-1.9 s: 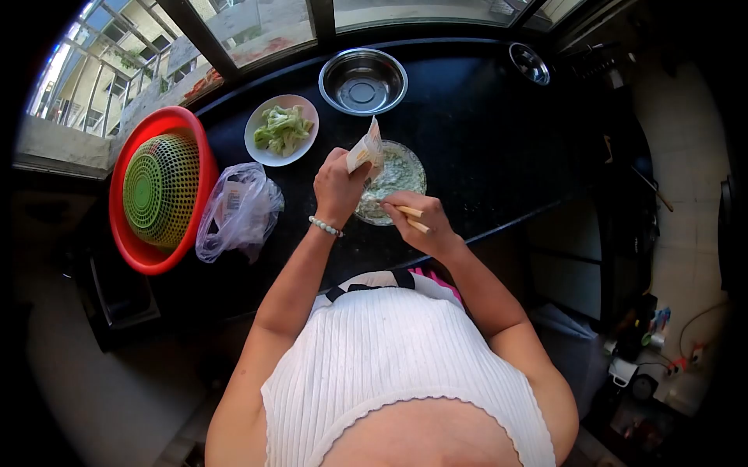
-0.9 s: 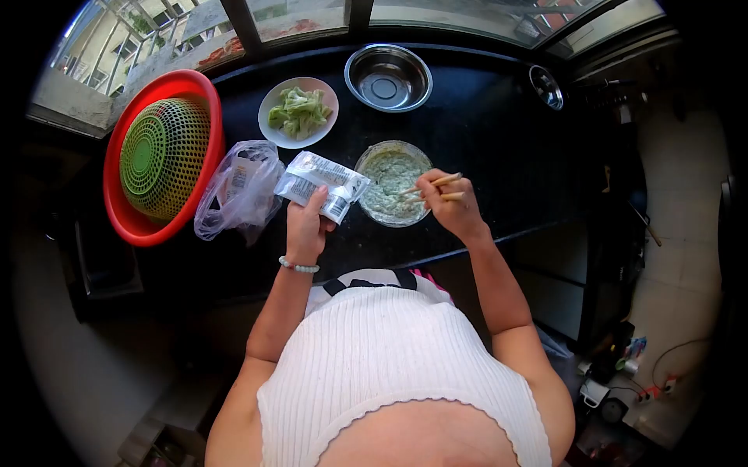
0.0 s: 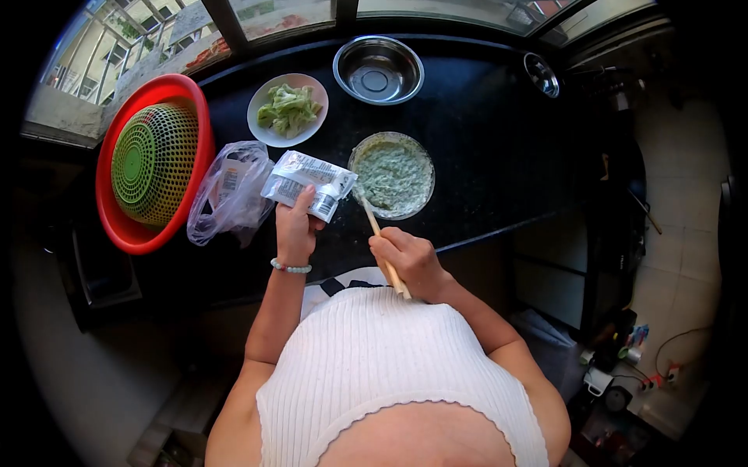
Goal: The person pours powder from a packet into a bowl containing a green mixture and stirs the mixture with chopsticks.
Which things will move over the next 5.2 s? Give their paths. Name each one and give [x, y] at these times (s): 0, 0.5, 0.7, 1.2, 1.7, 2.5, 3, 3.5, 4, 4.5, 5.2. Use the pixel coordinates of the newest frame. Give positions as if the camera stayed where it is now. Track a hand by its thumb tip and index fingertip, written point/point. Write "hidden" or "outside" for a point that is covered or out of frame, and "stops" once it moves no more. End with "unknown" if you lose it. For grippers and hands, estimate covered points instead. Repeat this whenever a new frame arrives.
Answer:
white and silver powder packet: [309, 183] [305, 186] [307, 188] [340, 159] [401, 149] [376, 140] [391, 138] [327, 152] [296, 185] [287, 205] [284, 214]
pair of wooden chopsticks: [381, 242] [394, 239] [421, 222] [416, 201] [429, 200] [427, 199] [416, 188] [437, 183] [412, 185] [353, 94] [377, 180]
left hand: [310, 185]/[312, 179] [310, 188]/[310, 181] [311, 189]/[311, 182] [346, 167]/[346, 166] [393, 162]/[385, 159] [370, 153]/[365, 147] [385, 151]/[377, 148] [333, 156]/[335, 155] [298, 188]/[297, 183] [289, 209]/[289, 202] [285, 217]/[285, 210]
right hand: [378, 252]/[378, 248] [384, 245]/[387, 242] [418, 221]/[416, 218] [405, 197]/[407, 195] [414, 198]/[415, 197] [418, 189]/[417, 188] [411, 177]/[411, 174] [424, 173]/[424, 177] [400, 181]/[400, 180] [346, 97]/[352, 99] [356, 177]/[361, 176]

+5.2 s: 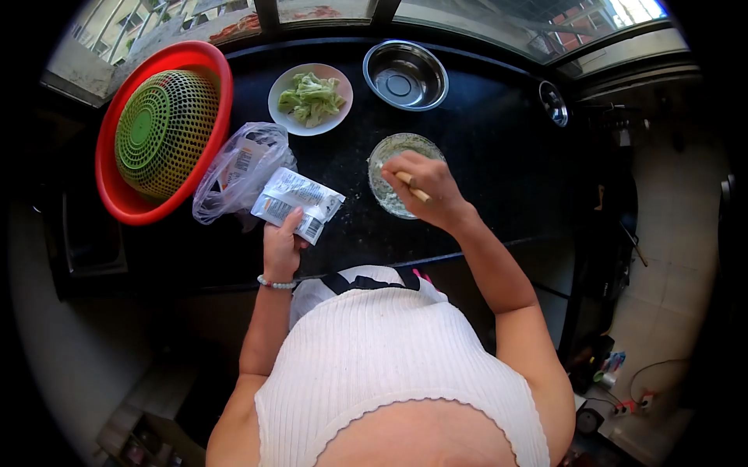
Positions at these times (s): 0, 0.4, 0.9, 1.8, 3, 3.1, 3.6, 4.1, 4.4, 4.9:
white and silver powder packet: [298, 203] [308, 196] [314, 192] [332, 184] [324, 186] [323, 185] [379, 156] [422, 165] [414, 161] [401, 166]
pair of wooden chopsticks: [406, 182] [423, 192] [447, 170] [446, 183] [445, 175] [442, 198] [443, 198] [458, 211] [456, 203] [443, 215]
left hand: [299, 207]/[299, 199] [310, 201]/[310, 191] [314, 197]/[315, 188] [335, 188]/[336, 184] [326, 191]/[325, 182] [327, 192]/[326, 182] [379, 173]/[374, 172] [405, 174]/[403, 169] [398, 173]/[395, 169] [388, 174]/[382, 172]
right hand: [385, 176]/[391, 176] [411, 176]/[410, 177] [432, 166]/[434, 168] [439, 171]/[436, 174] [437, 164]/[431, 170] [436, 186]/[432, 192] [434, 193]/[434, 192] [445, 202]/[447, 202] [441, 202]/[442, 200] [434, 200]/[436, 204]

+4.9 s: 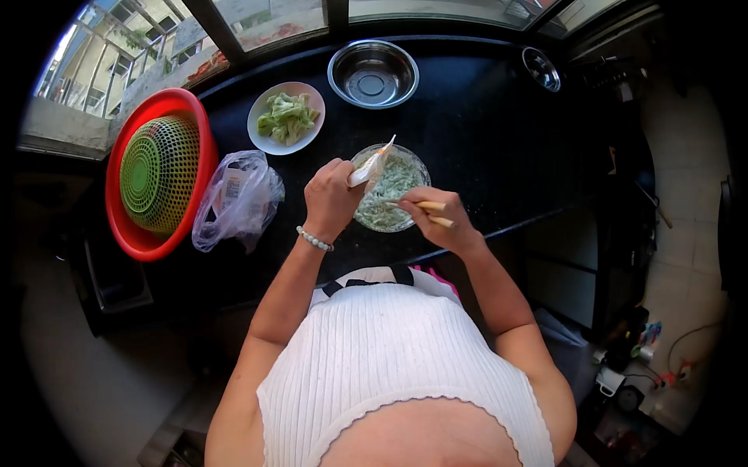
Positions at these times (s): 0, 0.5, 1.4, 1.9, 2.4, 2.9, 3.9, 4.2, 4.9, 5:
white and silver powder packet: [372, 167] [374, 160] [336, 165] [298, 194] [300, 199] [300, 202] [299, 201] [297, 202] [298, 208] [297, 209]
pair of wooden chopsticks: [420, 209] [409, 186] [420, 216] [417, 182] [436, 198] [436, 202] [466, 201] [475, 192] [431, 115] [415, 111]
left hand: [359, 177]/[354, 176] [367, 177]/[359, 176] [336, 173]/[339, 173] [297, 199]/[298, 192] [296, 204]/[297, 194] [298, 208]/[298, 197] [297, 206]/[299, 197] [295, 207]/[297, 198] [296, 214]/[299, 204] [299, 222]/[298, 209]
right hand: [408, 196]/[410, 199] [400, 179]/[401, 178] [405, 211]/[407, 210] [405, 173]/[407, 174] [425, 191]/[423, 193] [430, 190]/[424, 196] [477, 189]/[468, 194] [489, 172]/[479, 181] [421, 97]/[426, 108] [401, 93]/[407, 104]

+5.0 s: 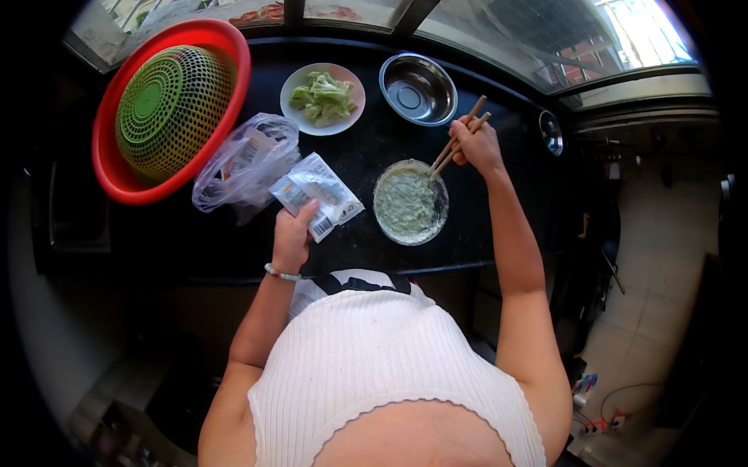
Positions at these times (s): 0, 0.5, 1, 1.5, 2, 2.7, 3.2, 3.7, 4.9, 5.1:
white and silver powder packet: [317, 195] [312, 193] [308, 197] [323, 191] [339, 193] [327, 189] stops
pair of wooden chopsticks: [459, 140] [441, 171] [385, 160] [435, 246] [459, 254] [406, 260] [424, 280] [465, 265] [446, 217] [461, 205]
left hand: [316, 208]/[316, 195] [307, 209]/[314, 195] [309, 208]/[309, 203] [317, 208]/[324, 193] [331, 210]/[340, 195] [325, 192]/[325, 181] stops
right hand: [454, 120]/[454, 132] [438, 153]/[438, 160] [372, 162]/[382, 162] [426, 240]/[427, 239] [457, 247]/[456, 247] [396, 261]/[402, 260] [416, 277]/[420, 272] [464, 261]/[464, 261] [436, 210]/[435, 209] [453, 195]/[450, 199]

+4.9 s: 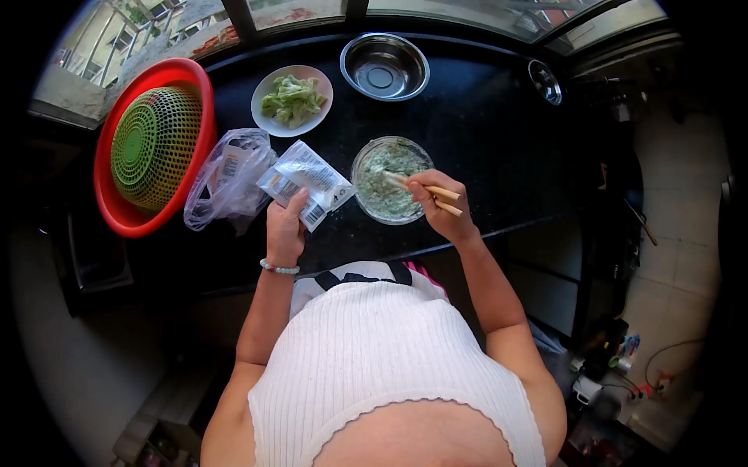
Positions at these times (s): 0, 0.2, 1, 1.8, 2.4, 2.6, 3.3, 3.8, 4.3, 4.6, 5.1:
white and silver powder packet: [305, 183] [305, 185] [335, 186] [347, 176] [400, 133] [418, 131] [430, 133] [433, 137] [407, 136] [379, 137] [309, 183]
pair of wooden chopsticks: [424, 189] [442, 173] [448, 186] [445, 179] [460, 188] [448, 200] [439, 206] [434, 212] [452, 199] [456, 198] [460, 190]
left hand: [304, 188]/[305, 179] [302, 189]/[303, 180] [323, 190]/[328, 179] [333, 182]/[339, 172] [381, 155]/[379, 147] [391, 155]/[390, 144] [397, 154]/[395, 145] [400, 153]/[397, 147] [377, 151]/[373, 146] [365, 149]/[367, 152] [300, 190]/[306, 193]
right hand: [411, 183]/[412, 183] [429, 164]/[428, 169] [439, 173]/[436, 178] [441, 167]/[438, 172] [455, 177]/[452, 180] [443, 186]/[440, 191] [429, 200]/[430, 198] [424, 203]/[425, 202] [450, 188]/[446, 191] [453, 185]/[448, 189] [463, 177]/[453, 180]

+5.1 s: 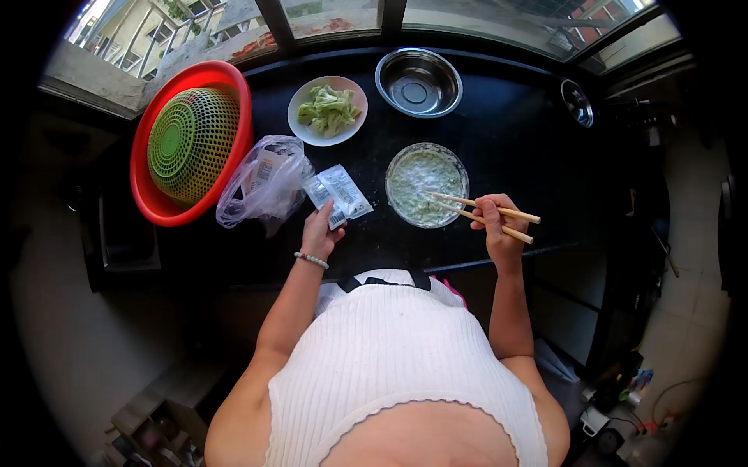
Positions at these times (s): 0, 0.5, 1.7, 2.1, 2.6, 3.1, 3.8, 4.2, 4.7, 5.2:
white and silver powder packet: [338, 194] [329, 211] stops
pair of wooden chopsticks: [483, 212] [486, 207] [454, 181] [450, 202] [445, 206] [447, 190] [461, 200] [470, 208] [425, 247] [434, 267]
left hand: [330, 198]/[336, 201] [321, 230]/[310, 220] [387, 204]/[387, 175] stops
right hand: [486, 200]/[477, 201] [488, 193]/[480, 196] [442, 171]/[441, 172] [439, 197]/[439, 201] [430, 197]/[431, 201] [437, 181]/[436, 184] [453, 185]/[452, 190] [455, 202]/[456, 203] [413, 246]/[416, 241] [430, 264]/[430, 260]

